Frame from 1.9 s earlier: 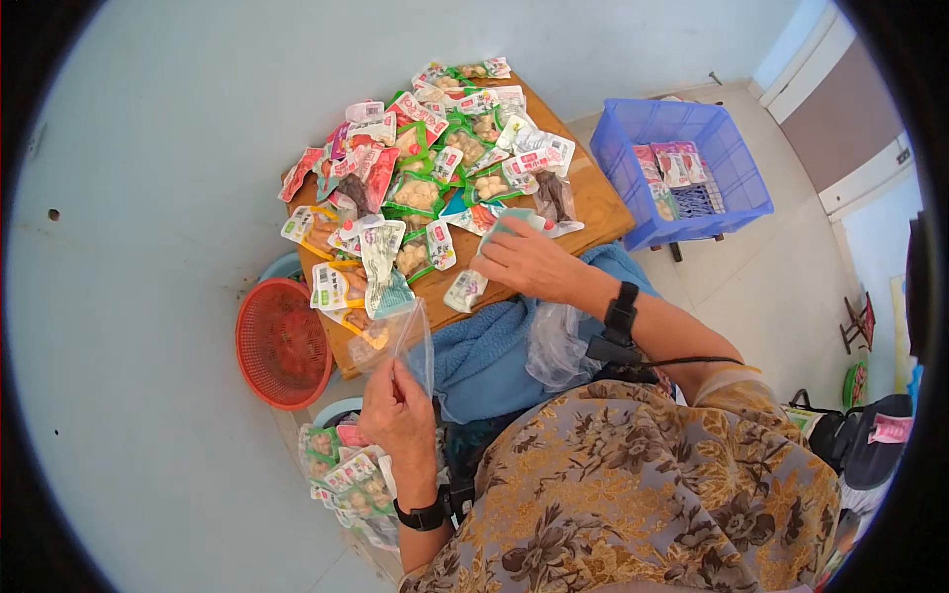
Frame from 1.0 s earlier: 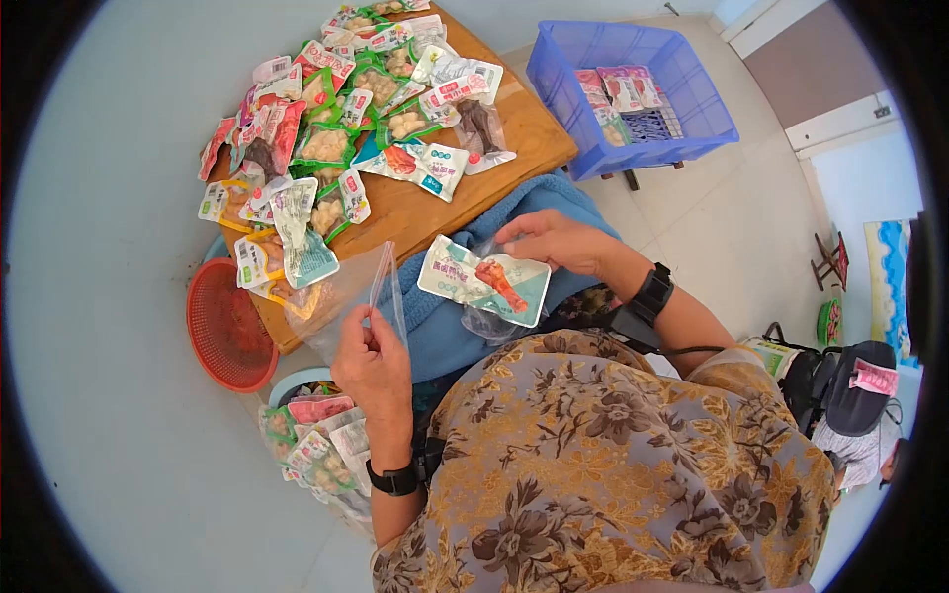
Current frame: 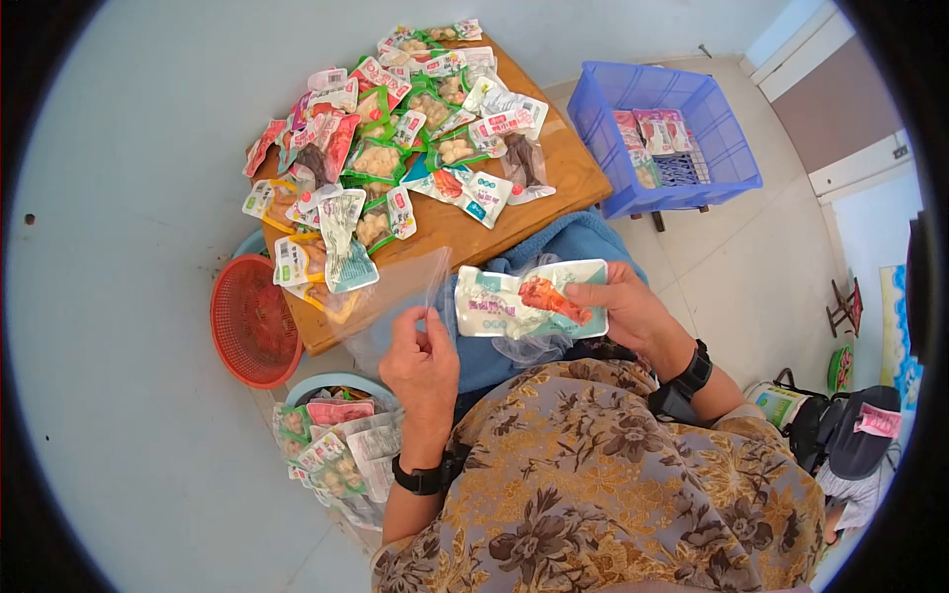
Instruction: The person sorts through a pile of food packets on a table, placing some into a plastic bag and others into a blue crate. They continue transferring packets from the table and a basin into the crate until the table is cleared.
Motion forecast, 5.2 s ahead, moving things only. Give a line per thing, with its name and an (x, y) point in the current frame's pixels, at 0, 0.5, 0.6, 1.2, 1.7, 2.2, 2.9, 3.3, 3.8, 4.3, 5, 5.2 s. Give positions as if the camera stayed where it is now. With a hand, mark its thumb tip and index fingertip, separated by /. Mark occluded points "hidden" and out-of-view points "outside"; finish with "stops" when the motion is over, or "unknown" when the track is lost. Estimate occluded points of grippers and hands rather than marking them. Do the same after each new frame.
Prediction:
clear zip bag: (397, 304) (419, 302) (430, 299) (428, 307) (418, 304) (445, 309) (474, 334) (474, 334) (496, 303) (487, 300) (475, 287) (469, 287)
pale teal drumstick packet: (531, 299) (487, 312) (471, 316) (419, 319) (414, 313) (427, 319) (427, 319) (427, 319) (421, 307) (441, 313) (437, 305) (435, 304)
pale teal drumstick packet: (346, 240) (346, 240) (346, 240) (346, 240) (346, 240) (344, 239) (358, 241) (448, 258) (532, 212) (577, 229) (587, 300) (558, 296)
left hand: (432, 313)/(426, 312) (465, 310)/(459, 308) (473, 309)/(468, 307) (503, 315)/(497, 308) (497, 314)/(486, 305) (343, 277)/(330, 288) (347, 241)/(355, 250) (452, 247)/(451, 246) (501, 309)/(488, 307) (523, 331)/(515, 324) (512, 299)/(508, 301) (517, 299)/(511, 299)
right hand: (568, 290)/(549, 282) (522, 310)/(497, 297) (508, 313)/(484, 299) (469, 320)/(463, 320) (462, 312)/(451, 304) (532, 318)/(519, 312) (466, 293)/(456, 234) (455, 261)/(451, 229) (571, 209)/(550, 209) (612, 219)/(599, 224) (620, 288)/(604, 286) (596, 287)/(577, 286)

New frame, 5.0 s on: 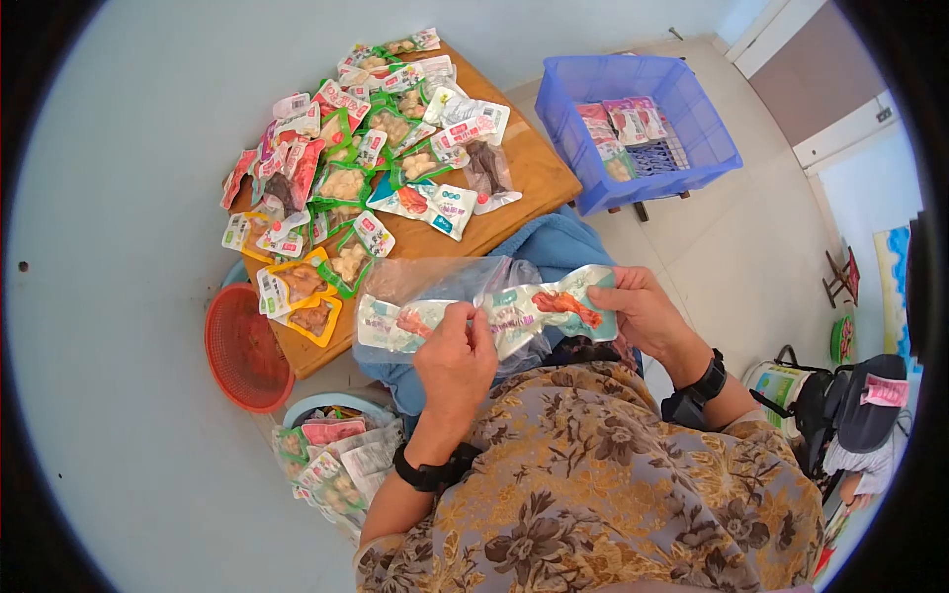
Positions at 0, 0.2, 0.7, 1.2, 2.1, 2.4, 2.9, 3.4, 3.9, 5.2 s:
clear zip bag: (427, 308) (421, 309) (414, 309) (398, 310) (408, 297) (417, 295) (420, 297) (439, 303) (439, 303) (457, 285)
pale teal drumstick packet: (403, 325) (401, 324) (389, 331) (385, 328) (388, 324) (392, 326) (382, 330) (413, 329) (413, 329) (425, 316)
pale teal drumstick packet: (549, 308) (519, 307) (436, 294) (400, 283) (402, 277) (410, 275) (417, 276) (427, 275) (427, 275) (447, 268)
white and dark teal drumstick packet: (423, 202) (423, 202) (423, 202) (423, 202) (423, 202) (424, 202) (440, 206) (493, 189) (570, 281) (573, 283)
left hand: (478, 312)/(474, 315) (483, 312)/(477, 312) (487, 313)/(480, 313) (481, 313)/(474, 313) (473, 308)/(467, 311) (478, 312)/(472, 315) (459, 299)/(453, 300) (505, 250)/(481, 220) (543, 311)/(531, 282) (492, 317)/(483, 322)
right hand: (588, 291)/(572, 290) (563, 292)/(545, 292) (482, 295)/(456, 283) (445, 285)/(430, 269) (484, 264)/(478, 252) (471, 207)/(476, 221) (477, 205)/(478, 211) (523, 270)/(509, 264) (606, 262)/(585, 235) (596, 269)/(590, 273)

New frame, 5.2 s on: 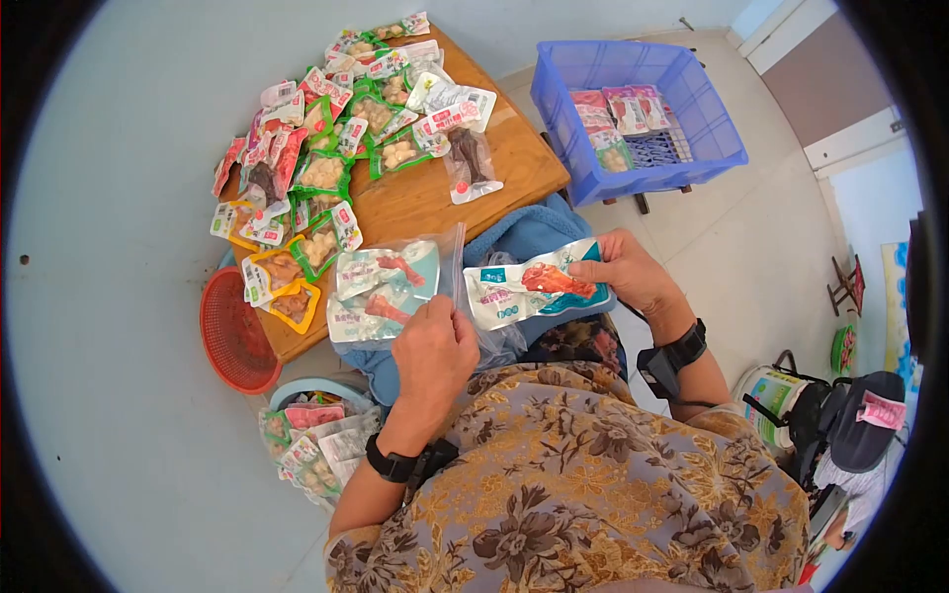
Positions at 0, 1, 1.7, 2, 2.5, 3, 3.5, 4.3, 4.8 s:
clear zip bag: (397, 288) (359, 305) (362, 297) (365, 296) (366, 283) (366, 284) (369, 290) (381, 291) (385, 290)
pale teal drumstick packet: (374, 316) (315, 324) hidden hidden hidden hidden hidden hidden hidden
pale teal drumstick packet: (387, 270) (349, 280) (356, 274) (361, 272) (368, 260) (367, 262) (369, 266) (377, 267) (383, 266)
white and dark teal drumstick packet: (540, 283) (372, 313) (363, 324) (354, 327) (350, 320) (350, 321) (351, 323) (356, 322) (359, 318)
left hand: (459, 313)/(449, 318) (442, 316)/(439, 322) (447, 311)/(430, 316) (446, 289)/(426, 298) (430, 278)/(424, 289) (434, 280)/(426, 290) (436, 284)/(427, 294) (446, 290)/(438, 294) (453, 291)/(445, 294)
right hand: (571, 268)/(566, 271) (410, 312)/(389, 306) (393, 306)/(374, 285) (385, 292)/(369, 288) (450, 277)/(441, 280) (477, 220)/(472, 222) (500, 217)/(496, 222) (502, 210)/(498, 216) (502, 208)/(499, 214)

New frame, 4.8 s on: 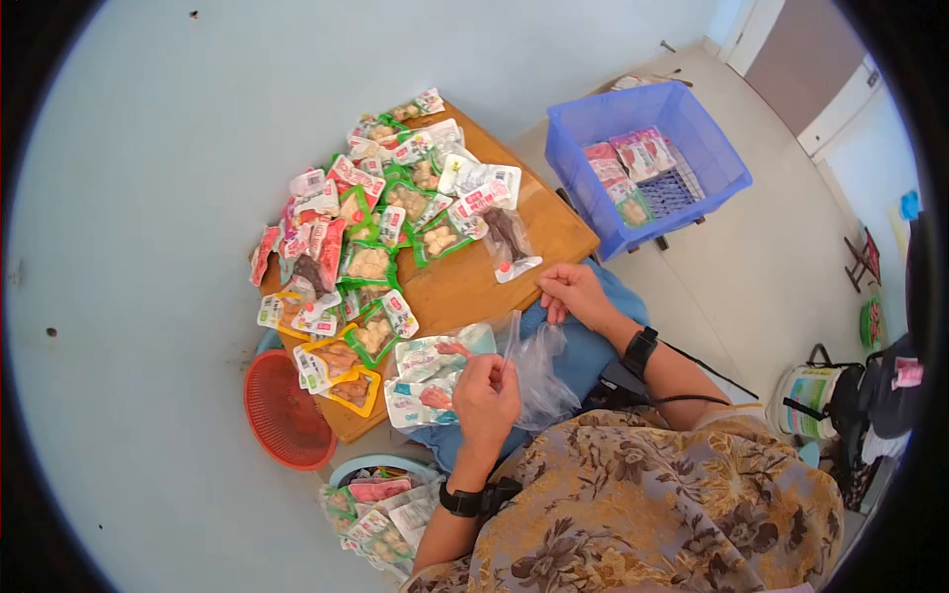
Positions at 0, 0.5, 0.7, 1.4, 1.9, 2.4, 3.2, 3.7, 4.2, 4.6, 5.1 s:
clear packet of dark meat: (503, 234) (503, 234) (502, 236) (493, 240) (479, 276) (464, 244) stops
clear packet of dark meat: (308, 274) (308, 274) (308, 274) (308, 274) (308, 274) (308, 274) (308, 274) (309, 270) (330, 252) (342, 250) (346, 252)
bunch of red and pink snack packets: (313, 227) (313, 227) (313, 227) (313, 227) (313, 227) (313, 227) (313, 227) (313, 227) (324, 213) stops
left hand: (512, 367)/(506, 371) (509, 368)/(502, 372) (508, 372)/(500, 377) (506, 378)/(498, 379) (505, 381)/(497, 383) (511, 382)/(501, 382) (249, 307)/(237, 318) (303, 273)/(274, 282) (338, 266)/(301, 263) (360, 269)/(319, 256) (372, 271)/(329, 255)
right hand: (543, 282)/(540, 287) (540, 279)/(537, 281) (534, 272)/(534, 250) (525, 279)/(521, 271) (519, 307)/(515, 302) (490, 283)/(491, 268) (491, 281)/(488, 255) stops

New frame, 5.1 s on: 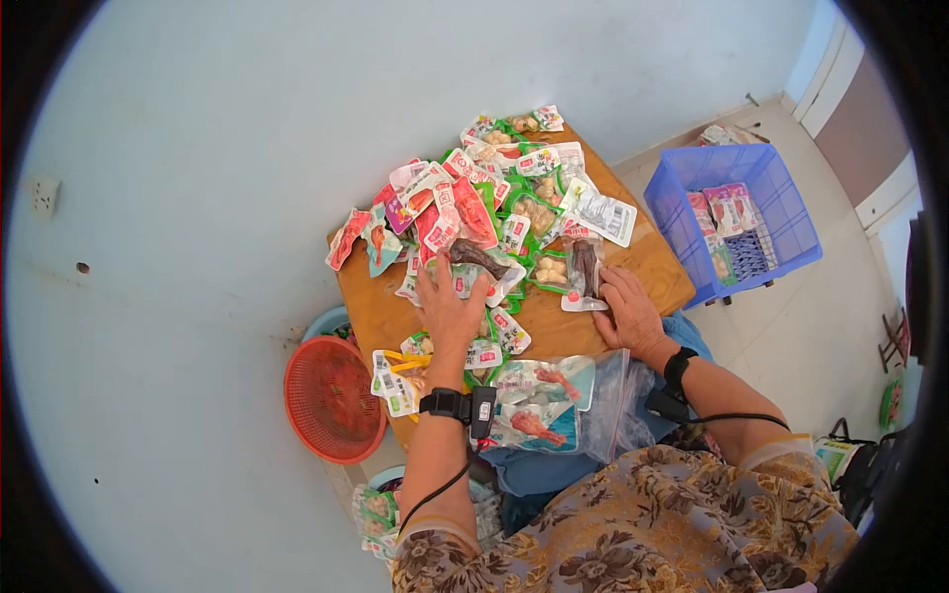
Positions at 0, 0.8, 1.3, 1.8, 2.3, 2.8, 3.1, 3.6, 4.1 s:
clear packet of dark meat: (476, 258) (490, 265) (511, 239) stops
yellow-edged meat packet: (397, 377) (397, 377) (397, 377) (397, 377) (397, 377) (397, 377) (397, 377) (420, 384) (415, 374)
yellow-edged meat packet: hidden hidden hidden hidden hidden hidden hidden (446, 413) (450, 394)
bunch of red and pink snack packets: (439, 206) (443, 206) (442, 199) (460, 182) (463, 171) (466, 167) (465, 170) (470, 183) (470, 183)
left hand: (485, 280)/(439, 254) (474, 277)/(437, 256) (470, 217)/(432, 203) (499, 213)/(458, 192) (504, 199)/(463, 177) (507, 188)/(463, 170) (490, 191)/(451, 181) (422, 393)/(373, 379) (450, 390)/(390, 372)

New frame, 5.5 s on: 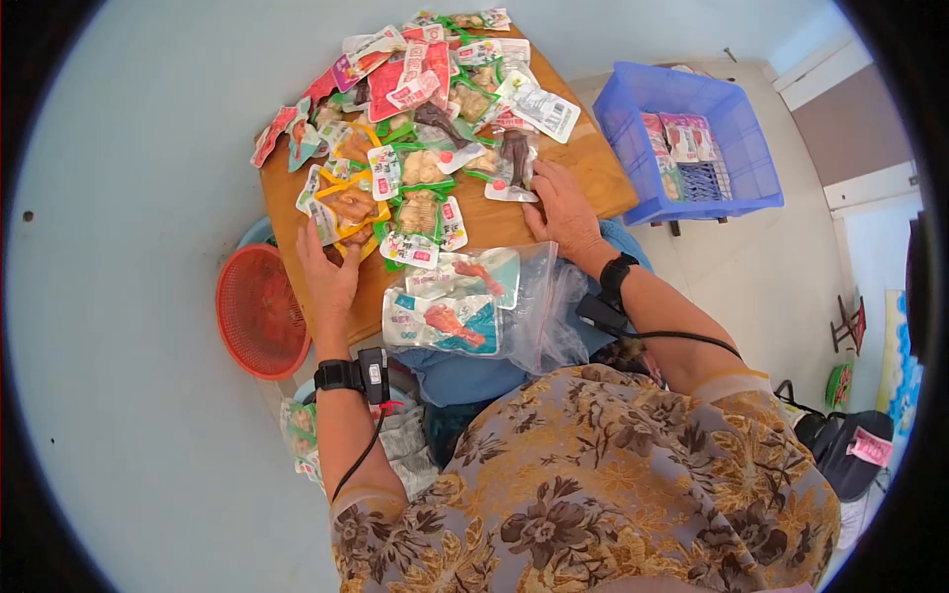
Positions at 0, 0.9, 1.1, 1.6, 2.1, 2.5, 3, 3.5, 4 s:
clear bag of white packets: (408, 445) (408, 445) (408, 445) (408, 445) (408, 445) (403, 442) (407, 434) (399, 442) (365, 426)
left hand: (353, 246)/(315, 218) (307, 413)/(267, 397) (254, 466)/(225, 458) (279, 501)/(271, 493) (342, 484)/(339, 477) (393, 465)/(360, 461) (409, 463)/(378, 456) (402, 472)/(376, 451) (357, 467)/(327, 427)
right hand: (532, 208)/(533, 183) (526, 204)/(528, 186) (526, 203)/(528, 185) (541, 197)/(538, 185) (567, 187)/(556, 162) (576, 201)/(566, 179) (574, 208)/(564, 192) (573, 209)/(565, 193) (527, 281)/(503, 243)

